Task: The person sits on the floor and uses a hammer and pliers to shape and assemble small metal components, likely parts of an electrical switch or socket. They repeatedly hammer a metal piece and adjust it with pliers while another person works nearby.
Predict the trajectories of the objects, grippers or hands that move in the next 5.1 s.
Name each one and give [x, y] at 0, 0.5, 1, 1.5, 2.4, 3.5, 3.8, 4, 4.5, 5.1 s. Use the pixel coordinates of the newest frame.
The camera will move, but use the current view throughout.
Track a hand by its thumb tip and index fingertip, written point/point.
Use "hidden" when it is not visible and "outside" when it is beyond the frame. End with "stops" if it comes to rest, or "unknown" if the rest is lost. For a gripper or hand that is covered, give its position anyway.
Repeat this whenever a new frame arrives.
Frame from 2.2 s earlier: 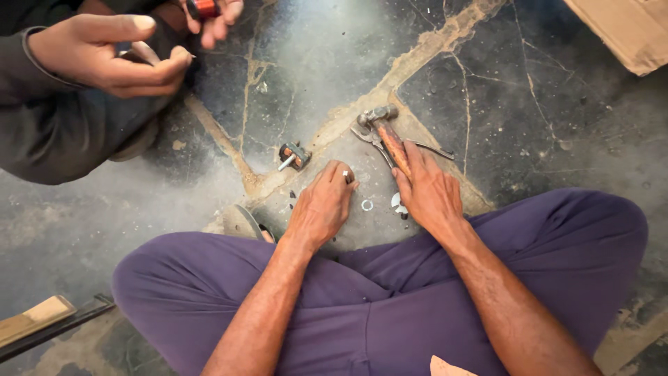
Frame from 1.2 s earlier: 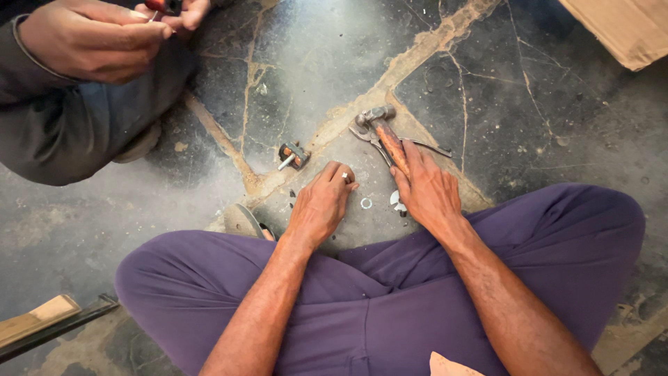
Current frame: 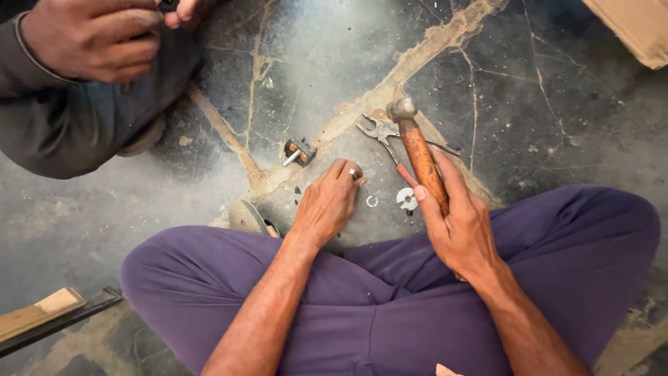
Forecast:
ball-peen hammer with wooden handle: [423, 167] [423, 177] [393, 214] [407, 214] [434, 224] [410, 214] [411, 221] [407, 215] [429, 222] [413, 230]
left hand: [363, 183]/[356, 177] [363, 185]/[357, 178] [359, 189]/[360, 177] [360, 186]/[359, 175] [358, 190]/[355, 181] [355, 191]/[356, 176] stops
right hand: [420, 189]/[437, 148] [424, 204]/[439, 159] [398, 239]/[402, 187] [410, 236]/[418, 186] [441, 255]/[458, 204] [417, 247]/[423, 193] [417, 243]/[430, 191] [419, 249]/[425, 193] [436, 257]/[451, 202] [414, 253]/[429, 196]

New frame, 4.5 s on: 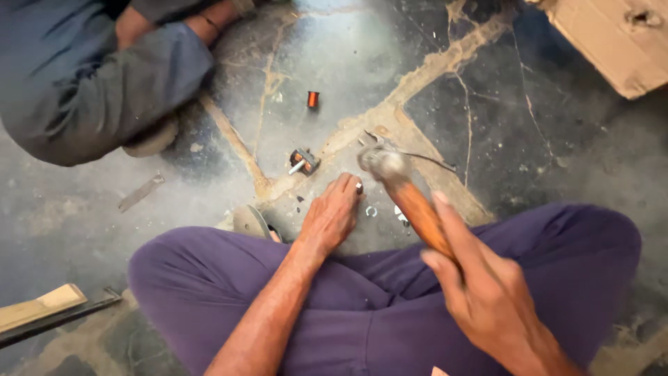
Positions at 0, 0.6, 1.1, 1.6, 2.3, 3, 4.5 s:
ball-peen hammer with wooden handle: [425, 221] [410, 228] [400, 223] [403, 220] [448, 248] [417, 227] [437, 161]
thin metal punch rod: [359, 187] hidden hidden hidden [359, 190] [358, 189] [379, 162]
left hand: [357, 201]/[355, 188] [355, 201]/[358, 187] [356, 201]/[357, 189] [357, 203]/[358, 191] [360, 202]/[356, 194] [355, 206]/[356, 196] [368, 190]/[359, 161]
right hand: [431, 253]/[444, 201] [411, 249]/[425, 195] [407, 254]/[414, 197] [411, 246]/[417, 190] [430, 254]/[452, 201] [424, 259]/[434, 203] [376, 161]/[378, 161]

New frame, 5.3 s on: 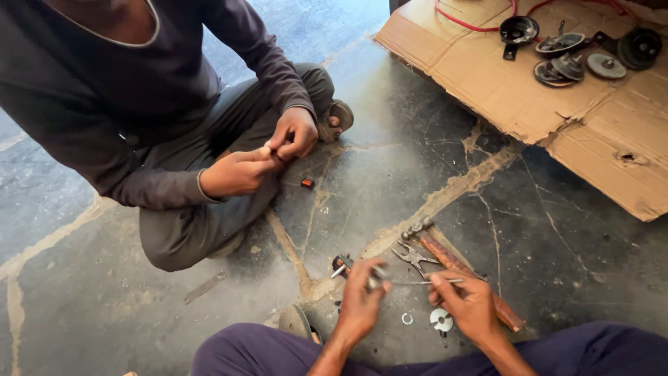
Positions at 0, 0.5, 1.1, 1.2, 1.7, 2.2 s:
ball-peen hammer with wooden handle: [462, 273] [462, 273] [462, 273] [462, 273] [477, 268] [478, 259]
thin metal punch rod: [430, 282] [423, 287] [388, 300] stops
metal bracket plate with round hole: [376, 278] [359, 272] [367, 281] [374, 284] stops
left hand: [386, 283]/[380, 259] [362, 265]/[363, 248] [367, 275]/[372, 260] [381, 274]/[379, 262] [391, 291]/[379, 269] [384, 285]/[373, 266]
right hand: [434, 284]/[429, 281] [429, 299]/[421, 282] [417, 297]/[414, 277] [417, 292]/[418, 275] [434, 278]/[441, 246] [419, 290]/[430, 255]

